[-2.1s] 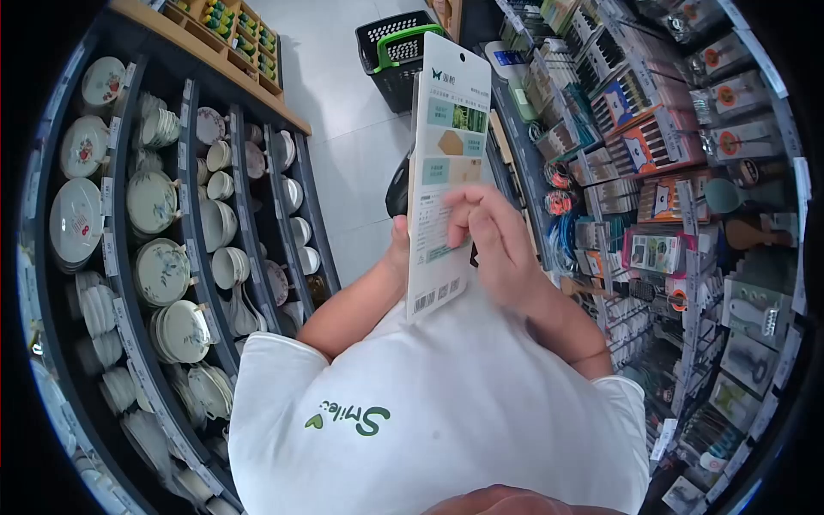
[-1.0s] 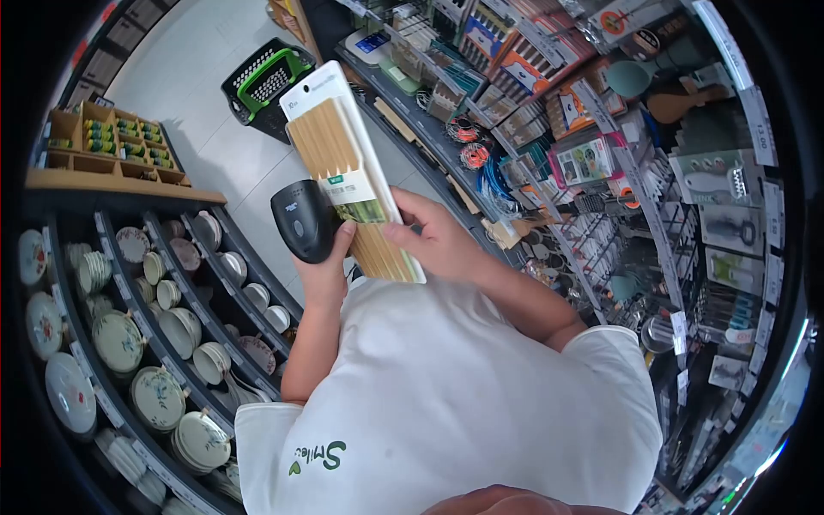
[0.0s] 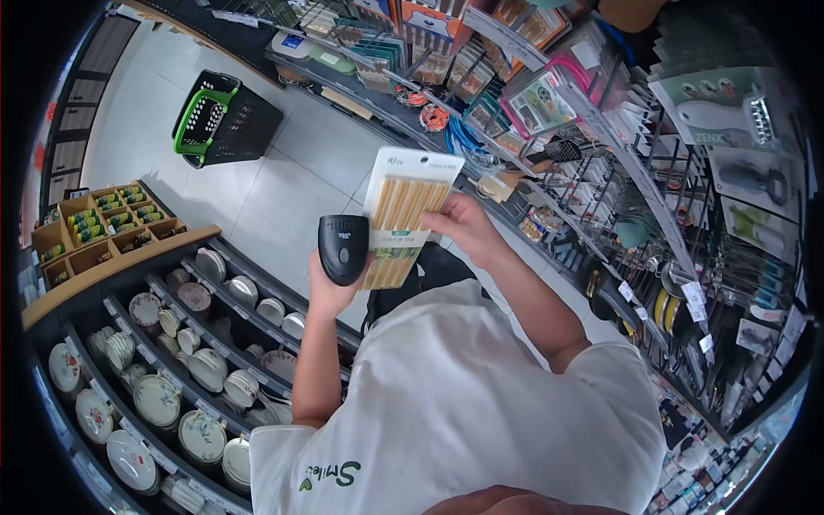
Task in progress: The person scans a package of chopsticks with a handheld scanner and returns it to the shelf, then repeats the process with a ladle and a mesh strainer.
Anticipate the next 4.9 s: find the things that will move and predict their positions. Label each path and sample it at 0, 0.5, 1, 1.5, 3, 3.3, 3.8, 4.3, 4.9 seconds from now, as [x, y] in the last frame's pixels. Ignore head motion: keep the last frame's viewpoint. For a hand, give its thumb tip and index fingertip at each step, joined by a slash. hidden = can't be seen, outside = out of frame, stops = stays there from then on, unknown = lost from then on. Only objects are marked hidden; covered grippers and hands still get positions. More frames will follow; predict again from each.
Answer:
black handheld barcode scanner: [342, 248] [367, 251] [371, 262] [371, 261] [383, 260] [377, 269] [377, 270] [385, 264] [388, 267]
chopstick pack with green and white label: [404, 219] [408, 227] [433, 159] [440, 134] [460, 94] hidden hidden hidden hidden
chopstick pack with orange bear label: hidden hidden hidden hidden hidden hidden [523, 147] [515, 150] [492, 172]
left hand: [369, 257]/[362, 244] [382, 257]/[376, 251] [379, 270]/[373, 266] [380, 269]/[373, 266] [392, 270]/[385, 265] [386, 278]/[379, 277] [387, 280]/[379, 278] [395, 275]/[386, 272] [398, 280]/[388, 275]
right hand: [424, 215]/[412, 205] [421, 216]/[416, 217] [443, 156]/[442, 158] [449, 137]/[450, 130] [460, 89]/[462, 91] [450, 95]/[450, 94] [509, 158]/[526, 156] [510, 159]/[521, 158] [503, 180]/[498, 177]

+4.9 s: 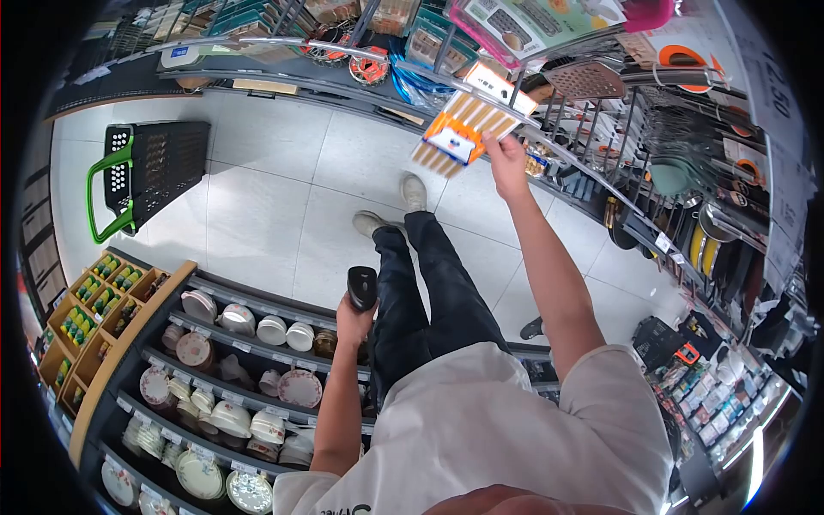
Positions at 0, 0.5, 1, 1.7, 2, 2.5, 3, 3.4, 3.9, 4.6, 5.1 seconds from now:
black handheld barcode scanner: [362, 287] [304, 323] [268, 426] [300, 469] [302, 458] [302, 457] [317, 439] [316, 426] [319, 430] [324, 475] [322, 491]
chopstick pack with orange bear label: [467, 124] [392, 298] [335, 382] [361, 434] [349, 434] [347, 435] [370, 416] [370, 401] [369, 407] [382, 463] [370, 486]
left hand: [378, 301]/[365, 295] [339, 332]/[333, 312] [324, 424]/[299, 413] [351, 467]/[324, 452] [343, 456]/[320, 443] [339, 456]/[312, 439] [357, 442]/[333, 424] [355, 429]/[333, 411] [356, 434]/[333, 416] [370, 481]/[348, 469] [364, 495]/[339, 482]
right hand: [487, 133]/[478, 129] [419, 270]/[405, 270] [387, 393]/[365, 381] [413, 448]/[391, 432] [389, 452]/[377, 436] [377, 449]/[367, 436] [402, 427]/[391, 415] [400, 413]/[391, 402] [401, 418]/[390, 411] [418, 482]/[402, 470] [412, 507]/[393, 498]

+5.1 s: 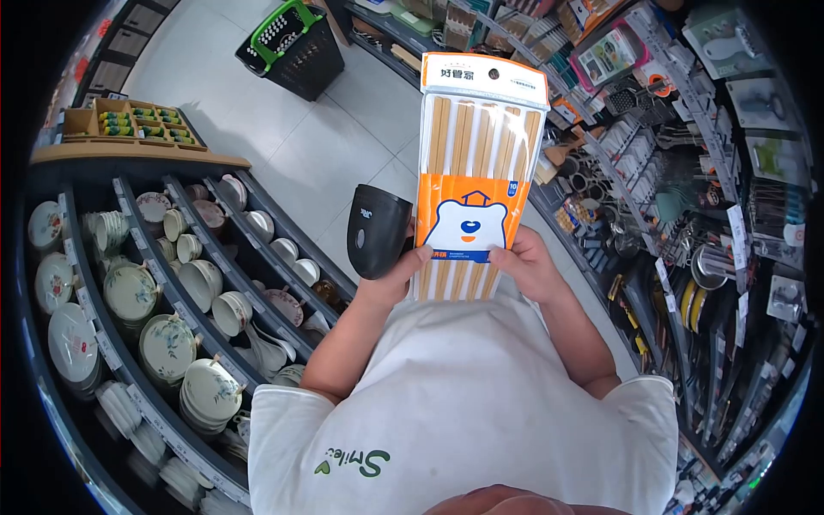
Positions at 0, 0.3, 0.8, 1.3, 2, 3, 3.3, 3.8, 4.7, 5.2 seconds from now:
black handheld barcode scanner: [377, 230] [353, 236] [333, 213] [324, 194] [300, 222] [325, 269] [326, 283] [321, 296] [416, 314] [360, 268]
chopstick pack with orange bear label: [472, 196] [451, 190] [436, 178] [428, 164] [404, 172] [434, 198] [426, 204] [404, 205] [451, 179] [467, 201]
left hand: [424, 254]/[412, 220] [407, 256]/[390, 228] [384, 231]/[369, 210] [376, 215]/[360, 192] [357, 237]/[340, 216] [389, 283]/[362, 258] [388, 295]/[361, 265] [377, 293]/[354, 271] [447, 306]/[430, 276] [405, 285]/[388, 252]
right hand: [492, 251]/[475, 238] [479, 252]/[459, 237] [484, 213]/[454, 209] [486, 182]/[451, 181] [464, 195]/[433, 190] [482, 259]/[452, 248] [473, 252]/[445, 245] [450, 260]/[434, 234] [465, 273]/[437, 207] [515, 227]/[458, 203]

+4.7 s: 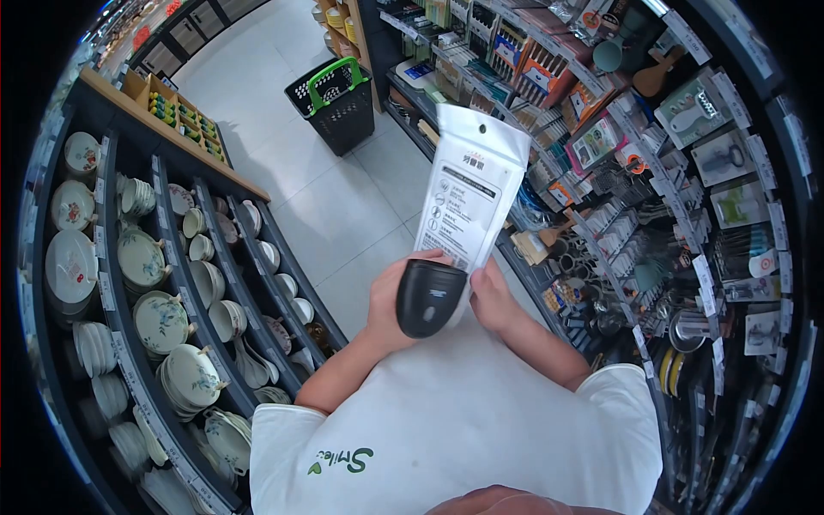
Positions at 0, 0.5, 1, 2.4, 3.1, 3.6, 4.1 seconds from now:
black handheld barcode scanner: [429, 296] [388, 265] [375, 261] [450, 307] [377, 259] [367, 258] [354, 261]
chopstick pack with orange bear label: [466, 206] [474, 225] [467, 229] [534, 193] [471, 224] [449, 227] [439, 221]
left hand: [452, 296]/[444, 265] [418, 286]/[411, 257] [418, 281]/[405, 251] [461, 339]/[458, 311] [410, 276]/[398, 246] [400, 282]/[392, 245] [389, 279]/[380, 245]
right hand: [469, 268]/[452, 228] [505, 241]/[467, 227] [504, 243]/[470, 226] [555, 225]/[534, 200] [510, 238]/[473, 225] [492, 236]/[453, 225] [477, 233]/[443, 222]

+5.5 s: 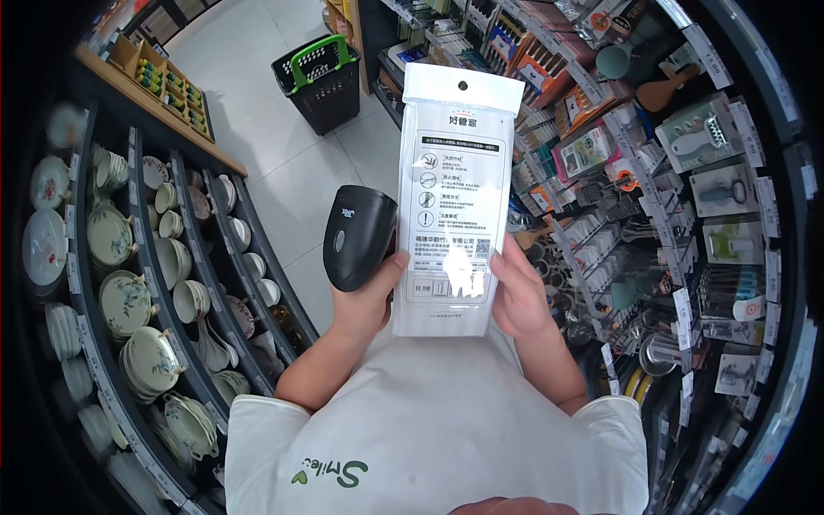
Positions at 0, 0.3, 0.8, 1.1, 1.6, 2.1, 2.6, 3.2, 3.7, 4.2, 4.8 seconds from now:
black handheld barcode scanner: [359, 237] [393, 236] [427, 244] [438, 249] [471, 246] [482, 249] [483, 249] [490, 251] [487, 255] [478, 263] [465, 273]
chopstick pack with orange bear label: [453, 206] [488, 206] [515, 208] [519, 208] [544, 208] [558, 214] [562, 215] [566, 220] [568, 224] [545, 230] [543, 236]
left hand: [397, 258]/[389, 220] [434, 259]/[423, 219] [469, 266]/[454, 225] [479, 267]/[462, 230] [508, 264]/[493, 225] [518, 269]/[505, 228] [514, 272]/[506, 232] [524, 276]/[515, 239] [521, 280]/[513, 244] unknown
right hand: [493, 254]/[473, 220] [525, 252]/[504, 218] [554, 250]/[527, 220] [559, 249]/[532, 220] [578, 249]/[552, 220] [592, 257]/[562, 231] [592, 262]/[565, 232] [593, 267]/[566, 237] [594, 274]/[568, 242] [578, 278]/[549, 248] [574, 279]/[544, 252]

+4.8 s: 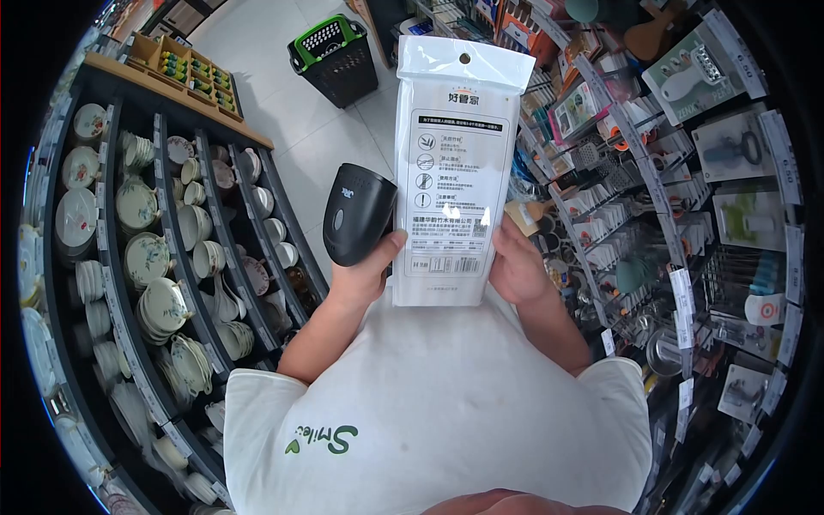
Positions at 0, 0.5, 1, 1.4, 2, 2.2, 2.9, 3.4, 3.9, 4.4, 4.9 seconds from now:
black handheld barcode scanner: [358, 214] [361, 205] [361, 211] [364, 216] [381, 229] [380, 202] [365, 190] [425, 207] [395, 220] [410, 236] [406, 240]
chopstick pack with orange bear label: [453, 179] [453, 179] [447, 188] [450, 194] [460, 199] [487, 206] [435, 207] [455, 220] [515, 193] [526, 179] [529, 169]
left hand: [400, 240]/[390, 199] [401, 231]/[396, 193] [403, 236]/[393, 198] [403, 240]/[397, 206] [424, 257]/[414, 212] [426, 224]/[413, 179] [401, 205]/[394, 184] [437, 217]/[435, 211] [408, 232]/[404, 231] [419, 248]/[416, 247] [416, 252]/[411, 249]
right hand: [495, 229]/[468, 200] [497, 224]/[471, 198] [492, 224]/[466, 202] [490, 232]/[468, 209] [487, 215]/[448, 209] [490, 213]/[438, 244] [465, 210]/[429, 214] [478, 211]/[480, 200] [529, 190]/[532, 186] [535, 180]/[538, 175] [540, 171]/[542, 169]

